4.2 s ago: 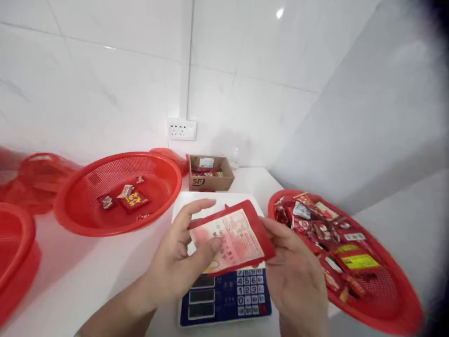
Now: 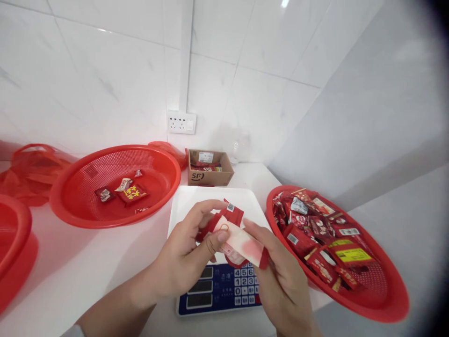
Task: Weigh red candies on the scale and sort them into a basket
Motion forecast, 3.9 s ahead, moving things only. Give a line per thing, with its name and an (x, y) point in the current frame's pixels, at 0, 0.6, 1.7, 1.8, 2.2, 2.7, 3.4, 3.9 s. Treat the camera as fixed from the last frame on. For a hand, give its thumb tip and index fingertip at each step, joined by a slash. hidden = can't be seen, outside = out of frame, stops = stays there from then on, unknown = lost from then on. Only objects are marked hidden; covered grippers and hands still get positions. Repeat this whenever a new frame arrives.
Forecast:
pink and white packet with red border: (240, 242) (238, 245) (244, 247) (246, 248) (233, 230) (233, 237) (234, 244) (235, 242)
left hand: (225, 228)/(227, 208) (235, 242)/(231, 244) (238, 243)/(230, 237) (238, 245)/(229, 212) (226, 221)/(217, 195) (224, 226)/(219, 202) (231, 232)/(231, 207) (228, 237)/(217, 203)
right hand: (251, 251)/(241, 224) (238, 246)/(231, 243) (243, 250)/(235, 240) (250, 249)/(245, 239) (235, 254)/(228, 233) (241, 238)/(230, 247) (236, 244)/(218, 236) (241, 244)/(243, 268)

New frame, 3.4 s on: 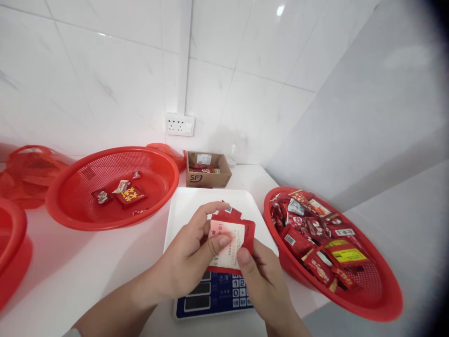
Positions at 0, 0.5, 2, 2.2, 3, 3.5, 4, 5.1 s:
pink and white packet with red border: (230, 244) (232, 243) (215, 243) stops
small orange-red wrapped candy: hidden hidden (221, 237) (215, 233) (226, 215) (228, 216) (238, 225) (249, 241)
left hand: (228, 233)/(228, 209) (226, 238)/(215, 205) (215, 232)/(221, 241) (211, 222)/(218, 230) (232, 224)/(223, 187) (238, 222)/(239, 210) (232, 226)/(241, 217) (245, 246)/(255, 244)
right hand: (234, 245)/(215, 237) (238, 245)/(241, 269) (225, 239)/(221, 237) (219, 226)/(218, 229) (224, 217)/(223, 198) (226, 223)/(221, 214) (238, 233)/(234, 213) (250, 265)/(237, 233)

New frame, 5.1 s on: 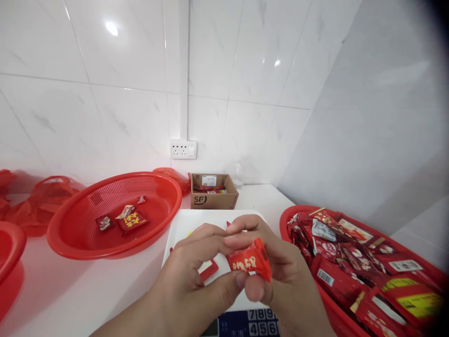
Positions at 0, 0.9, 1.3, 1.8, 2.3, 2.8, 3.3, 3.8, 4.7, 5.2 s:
small orange-red wrapped candy: (249, 262) (260, 263) (257, 264) (239, 246) (234, 260) (234, 264) (237, 262) (231, 258) (216, 270) (216, 270)
left hand: (248, 273)/(261, 270) (247, 257)/(253, 266) (245, 254)/(244, 275) (243, 251)/(241, 250) (249, 263)/(248, 271) (257, 272)/(245, 283) (253, 270)/(247, 276) (254, 265)/(239, 275) (208, 221)/(201, 195) (224, 243)/(219, 210)
right hand: (248, 295)/(229, 248) (245, 283)/(226, 245) (261, 295)/(230, 250) (255, 260)/(243, 227) (251, 260)/(242, 259) (244, 267)/(235, 266) (250, 261)/(245, 267) (246, 256)/(238, 258) (239, 236)/(228, 224) (240, 243)/(236, 241)

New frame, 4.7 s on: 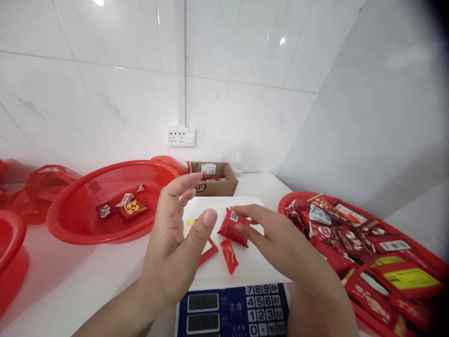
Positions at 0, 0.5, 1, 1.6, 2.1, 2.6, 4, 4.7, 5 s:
dark red snack packet with gold characters: (235, 227) (237, 220) (238, 220) (240, 214) (242, 253) (245, 221) (272, 233) (245, 231) (234, 240)
left hand: (209, 205)/(202, 178) (226, 225)/(220, 193) (223, 214)/(217, 186) (226, 205)/(223, 189) (234, 239)/(257, 215) (256, 249)/(229, 192) (258, 265)/(235, 189) (262, 298)/(228, 189) (254, 269)/(235, 195)
right hand: (239, 220)/(228, 209) (240, 227)/(235, 226) (236, 233)/(231, 232) (259, 210)/(256, 217) (268, 204)/(264, 210) (264, 257)/(253, 178) (251, 289)/(265, 166) (214, 256)/(215, 196) (211, 260)/(202, 206)

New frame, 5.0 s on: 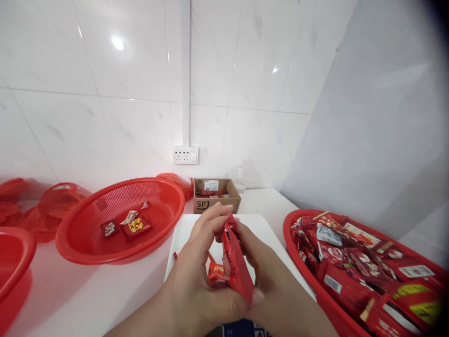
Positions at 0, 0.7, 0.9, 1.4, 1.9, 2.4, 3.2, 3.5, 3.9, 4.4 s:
dark red snack packet with gold characters: (236, 261) (227, 252) (225, 257) (215, 253) (228, 272) (234, 275) (226, 259) (225, 252) (224, 239) (220, 245)
left hand: (257, 293)/(236, 216) (264, 307)/(245, 204) (262, 316)/(245, 212) (231, 304)/(226, 204) outside/(249, 216) outside/(257, 226) (219, 261)/(252, 228) (231, 265)/(247, 222) (250, 269)/(232, 221) (256, 280)/(223, 223)
right hand: (214, 282)/(206, 226) (222, 278)/(221, 218) (218, 290)/(220, 220) (232, 283)/(236, 224) (255, 248)/(247, 241) (260, 241)/(254, 251) (252, 269)/(240, 259) (246, 270)/(236, 261) (249, 259)/(247, 273) (246, 265)/(235, 270)

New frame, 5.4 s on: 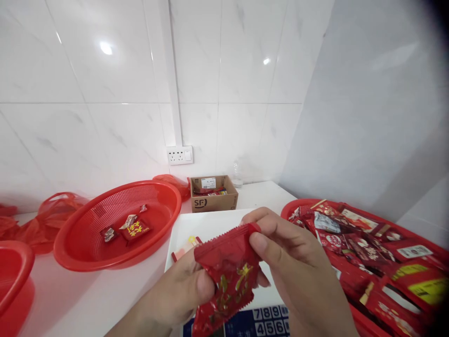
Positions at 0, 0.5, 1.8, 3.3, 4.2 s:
dark red snack packet with gold characters: (227, 276) (223, 277) (236, 262) (230, 268) (228, 267)
left hand: (209, 281)/(248, 267) (212, 252)/(267, 286) (222, 258)/(268, 303) (204, 230)/(274, 280) (206, 227)/(269, 279)
right hand: (249, 230)/(249, 252) (243, 245)/(219, 249) (249, 212)/(229, 225) (234, 223)/(228, 244) (233, 224)/(228, 245)

